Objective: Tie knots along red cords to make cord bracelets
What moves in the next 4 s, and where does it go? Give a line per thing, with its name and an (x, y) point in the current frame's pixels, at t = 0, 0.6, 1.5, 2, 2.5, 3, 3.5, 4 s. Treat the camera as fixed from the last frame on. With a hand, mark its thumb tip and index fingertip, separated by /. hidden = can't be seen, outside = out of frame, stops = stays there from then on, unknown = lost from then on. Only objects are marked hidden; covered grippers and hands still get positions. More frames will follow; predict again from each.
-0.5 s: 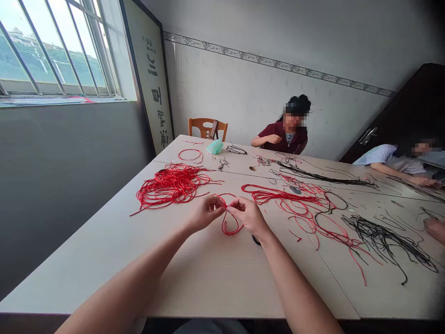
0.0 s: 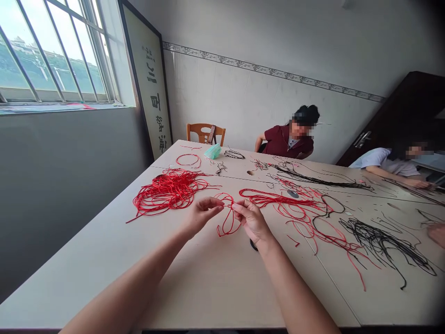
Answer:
knotted red cord bracelet: (229, 212) (227, 210) (225, 213) (224, 212) (223, 214) (223, 214) (218, 209) (219, 213)
left hand: (224, 208)/(223, 206) (221, 205)/(220, 202) (222, 211)/(225, 208) (225, 210)/(224, 211) (219, 204)/(218, 208) (222, 207)/(224, 210) (215, 200)/(215, 204) (220, 206)/(219, 209)
right hand: (235, 207)/(237, 207) (231, 206)/(233, 207) (226, 208)/(229, 211) (226, 209)/(229, 212) (225, 209)/(227, 212) (225, 208)/(227, 211) (227, 207)/(226, 211) (224, 209)/(224, 213)

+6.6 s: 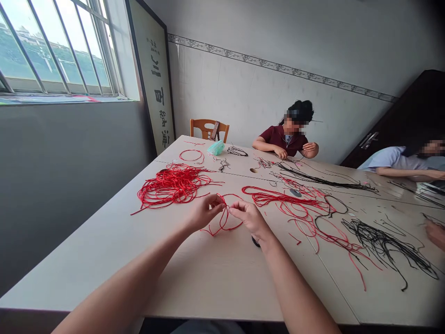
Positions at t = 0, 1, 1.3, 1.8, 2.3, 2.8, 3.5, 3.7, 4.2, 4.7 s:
right hand: (230, 209)/(228, 211) (230, 204)/(227, 206) (230, 205)/(228, 205) (228, 207)/(227, 207) (229, 204)/(224, 208) (232, 202)/(231, 202) (232, 205)/(225, 202) (230, 206)/(226, 200) (235, 201)/(233, 204) (239, 198)/(237, 201)

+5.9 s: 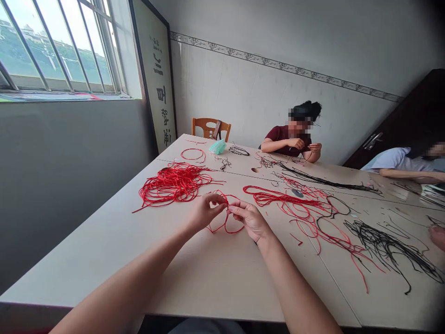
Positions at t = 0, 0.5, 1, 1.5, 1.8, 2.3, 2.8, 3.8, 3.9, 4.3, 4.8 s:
left hand: (227, 204)/(227, 205) (227, 201)/(227, 205) (227, 201)/(228, 206) (227, 203)/(226, 206) (224, 200)/(223, 202) (226, 203)/(225, 204) (229, 207)/(227, 207) (228, 208)/(228, 211) (229, 208)/(227, 211) (229, 209)/(228, 216) (230, 205)/(230, 207)

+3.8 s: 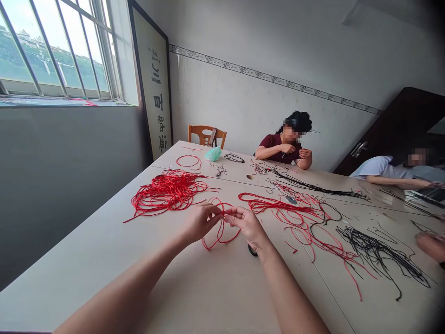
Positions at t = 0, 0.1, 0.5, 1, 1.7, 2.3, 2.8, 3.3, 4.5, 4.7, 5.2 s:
left hand: (223, 216)/(223, 220) (224, 216)/(222, 220) (224, 218)/(223, 225) (225, 214)/(225, 215) (226, 213)/(225, 210) (222, 209)/(221, 212) (219, 213)/(220, 214) (221, 213)/(222, 214) (225, 212)/(223, 214) (226, 213)/(223, 214) (221, 210)/(220, 214)

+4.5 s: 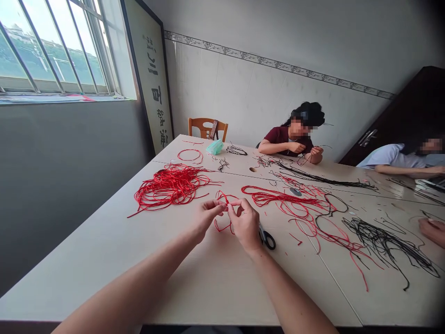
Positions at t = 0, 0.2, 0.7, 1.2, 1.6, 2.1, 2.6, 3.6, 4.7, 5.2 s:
knotted red cord bracelet: (226, 205) (226, 205) (225, 207) (219, 208) (224, 209) (223, 204) (220, 208) (238, 210) (233, 211) (231, 209)
left hand: (228, 205)/(226, 208) (228, 207)/(225, 208) (223, 204)/(222, 208) (218, 200)/(216, 204) (225, 203)/(226, 209) (223, 198)/(225, 205) (225, 203)/(224, 209) (232, 207)/(236, 212) (233, 207)/(232, 212) (231, 205)/(231, 211)
right hand: (231, 206)/(231, 206) (232, 206)/(231, 207) (230, 204)/(229, 206) (228, 206)/(226, 210) (232, 204)/(230, 206) (235, 202)/(231, 204) (230, 207)/(226, 210) (244, 201)/(243, 204) (244, 200)/(235, 205) (237, 207)/(235, 209)

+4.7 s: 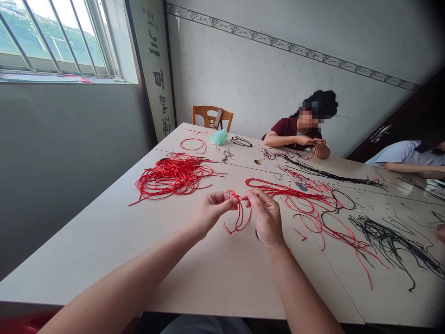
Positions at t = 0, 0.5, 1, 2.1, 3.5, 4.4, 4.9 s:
knotted red cord bracelet: (238, 204) (237, 202) (235, 202) (231, 197) (234, 201) stops
left hand: (240, 200)/(237, 205) (237, 198)/(236, 205) (235, 197)/(234, 201) (233, 197)/(232, 199) (234, 198)/(233, 200) (231, 198)/(230, 202) (229, 197)/(234, 198)
right hand: (251, 194)/(242, 198) (244, 200)/(241, 202) (242, 199)/(238, 199) (235, 199)/(237, 196) (237, 198)/(237, 200) (234, 200)/(233, 202) (238, 197)/(237, 199)

